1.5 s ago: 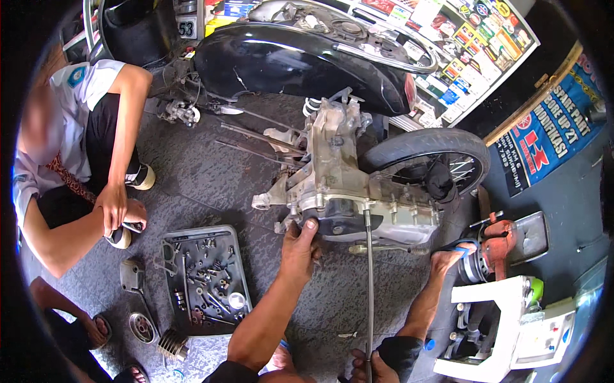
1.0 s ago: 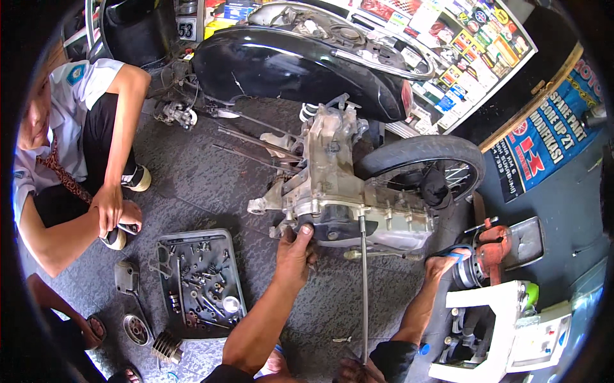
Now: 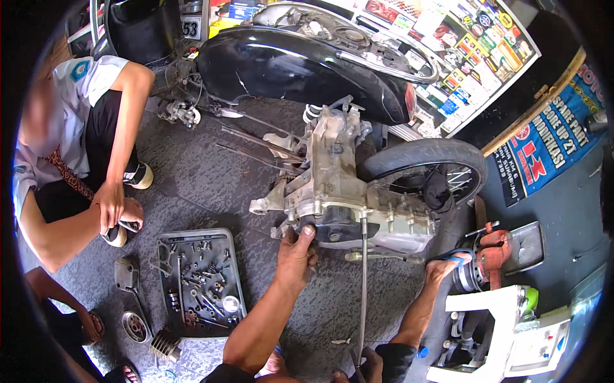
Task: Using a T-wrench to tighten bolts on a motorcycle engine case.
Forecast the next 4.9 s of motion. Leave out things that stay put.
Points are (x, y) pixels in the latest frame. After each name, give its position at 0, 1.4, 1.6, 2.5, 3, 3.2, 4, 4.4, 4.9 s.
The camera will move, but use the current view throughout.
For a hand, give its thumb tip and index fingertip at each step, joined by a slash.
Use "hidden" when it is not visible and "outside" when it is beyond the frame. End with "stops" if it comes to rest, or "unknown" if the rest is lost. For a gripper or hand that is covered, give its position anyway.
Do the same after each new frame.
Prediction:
left hand: (311, 224)/(306, 227) (315, 219)/(312, 222) (307, 220)/(305, 223) (327, 239)/(326, 246) (372, 278)/(366, 295) (379, 278)/(369, 292) (369, 268)/(360, 284) (369, 263)/(362, 279) (365, 257)/(360, 276)
right hand: (347, 368)/(367, 353) (381, 357)/(361, 355) (362, 366)/(373, 352) (382, 332)/(347, 330) (388, 354)/(365, 338) (387, 333)/(351, 325) (347, 346)/(359, 319) (368, 330)/(351, 321) (372, 333)/(353, 327)

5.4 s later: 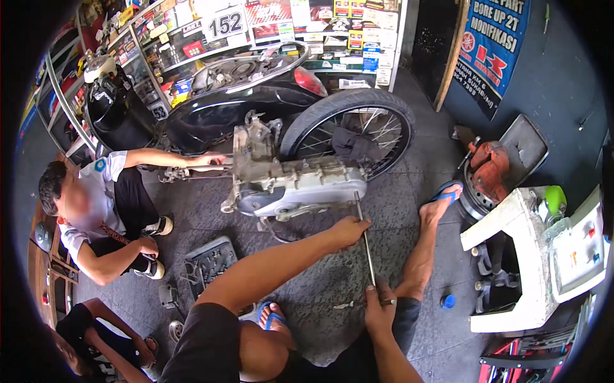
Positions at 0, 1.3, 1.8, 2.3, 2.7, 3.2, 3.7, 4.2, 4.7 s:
long steel T-wrench: (367, 247) (382, 227) stops
left hand: (370, 215)/(362, 233) (400, 251)/(394, 264) (405, 243)/(403, 254) (398, 237)/(397, 251) (397, 237)/(397, 252) (399, 237)/(400, 251) (408, 257)/(403, 269) (403, 251)/(400, 260) (402, 243)/(398, 254)
right hand: (369, 285)/(368, 279) (385, 282)/(378, 287) (371, 318)/(370, 317) (375, 304)/(374, 293) (396, 290)/(408, 275) (399, 278)/(413, 267) (406, 281)/(406, 275) (389, 294)/(386, 282) (411, 278)/(409, 271)

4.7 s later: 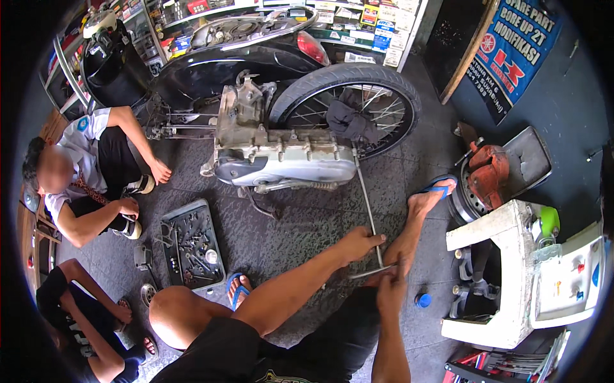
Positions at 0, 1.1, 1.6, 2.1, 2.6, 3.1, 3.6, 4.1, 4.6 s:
long steel T-wrench: (370, 213) (370, 209) (367, 211) (371, 212) (370, 212) (368, 208) (367, 204) (356, 209) (361, 204)
left hand: (385, 232)/(379, 243) (387, 241)/(383, 249) (383, 239)/(376, 249) (386, 236)/(378, 246) (384, 233)/(376, 241) (383, 233)/(376, 241) (382, 223)/(376, 230) (443, 277)/(436, 252) (459, 257)/(445, 245)
right hand: (388, 271)/(387, 263) (382, 262)/(371, 260) (384, 265)/(374, 264) (384, 267)/(375, 273) (382, 265)/(383, 266) (379, 265)/(392, 261) (378, 248)/(381, 240) (361, 243)/(365, 237) (364, 247)/(367, 239)

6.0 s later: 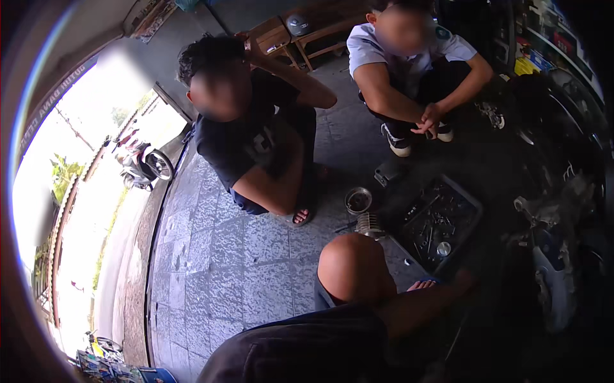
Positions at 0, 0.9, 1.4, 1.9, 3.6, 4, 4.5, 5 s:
long steel T-wrench: (451, 347) hidden hidden hidden (472, 323) (474, 323) (472, 328) (473, 329)
left hand: (484, 270)/(482, 268) (490, 275)/(491, 275) (493, 280)/(494, 280) (490, 275)/(489, 273) (492, 267)/(493, 268) (488, 262)/(485, 262) (482, 275)/(481, 273) (486, 279)/(488, 275)
right hand: (437, 362)/(436, 359) (446, 360)/(449, 356) (445, 363)/(449, 360) (448, 354)/(451, 351) (451, 359)/(449, 354) (461, 350)/(460, 345) (462, 345)/(462, 340) (464, 344)/(465, 339)

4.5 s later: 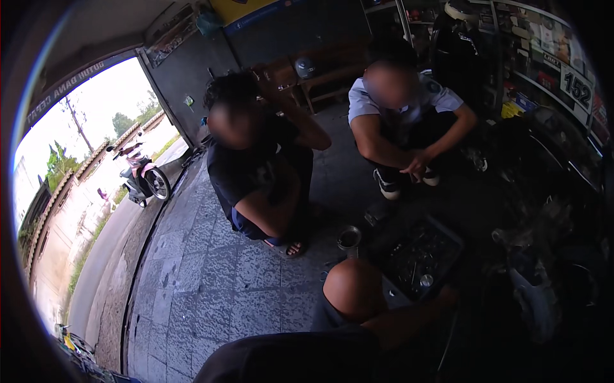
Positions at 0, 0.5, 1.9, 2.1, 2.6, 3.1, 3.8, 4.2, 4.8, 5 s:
long steel T-wrench: (449, 343) (451, 343) (476, 344) (478, 335) (479, 334) (479, 336) (481, 334) (482, 334) (483, 339) (483, 343)
left hand: (455, 295)/(454, 293) (459, 298)/(462, 294) (513, 301)/(515, 305) (516, 286)/(518, 289) (522, 284)/(522, 290) (520, 290)/(521, 292) (500, 319)/(495, 327) (469, 352)/(455, 352) (472, 357)/(461, 356) (470, 363)/(461, 360)
right hand: (440, 357)/(440, 354) (442, 356)/(443, 352) (444, 371)/(445, 370) (450, 361)/(452, 358) (457, 360)/(461, 357) (456, 360)/(459, 357) (458, 351)/(458, 346) (445, 361)/(450, 353) (445, 363)/(443, 356) (444, 376)/(448, 370)

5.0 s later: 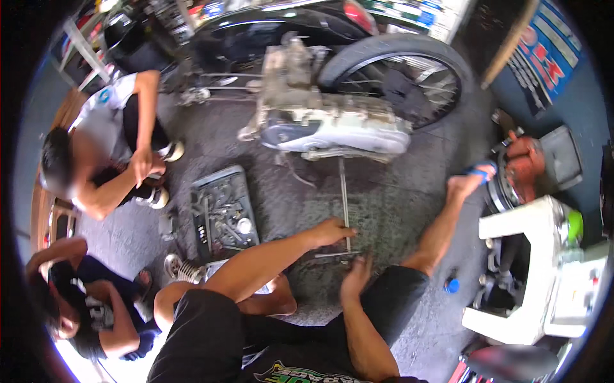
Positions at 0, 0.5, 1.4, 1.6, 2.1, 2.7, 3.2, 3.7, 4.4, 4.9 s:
long steel T-wrench: (345, 206) (335, 199) (334, 202) (339, 199) (344, 201) (342, 202) (344, 199) (340, 203) (341, 224) (316, 191)
left hand: (357, 229)/(350, 234) (345, 217)/(339, 226) (344, 219)/(338, 224) (345, 217)/(342, 223) (352, 213)/(346, 223) (351, 213)/(342, 221) (357, 202)/(344, 198) (410, 264)/(400, 242) (343, 206)/(331, 205) (310, 153)/(308, 166)
right hand: (355, 259)/(352, 251) (324, 259)/(330, 248) (324, 256)/(328, 249) (332, 256)/(340, 245) (337, 258)/(335, 251) (351, 247)/(358, 243) (358, 228)/(350, 227) (350, 226)/(346, 224) (354, 260)/(349, 262) (326, 239)/(316, 244)

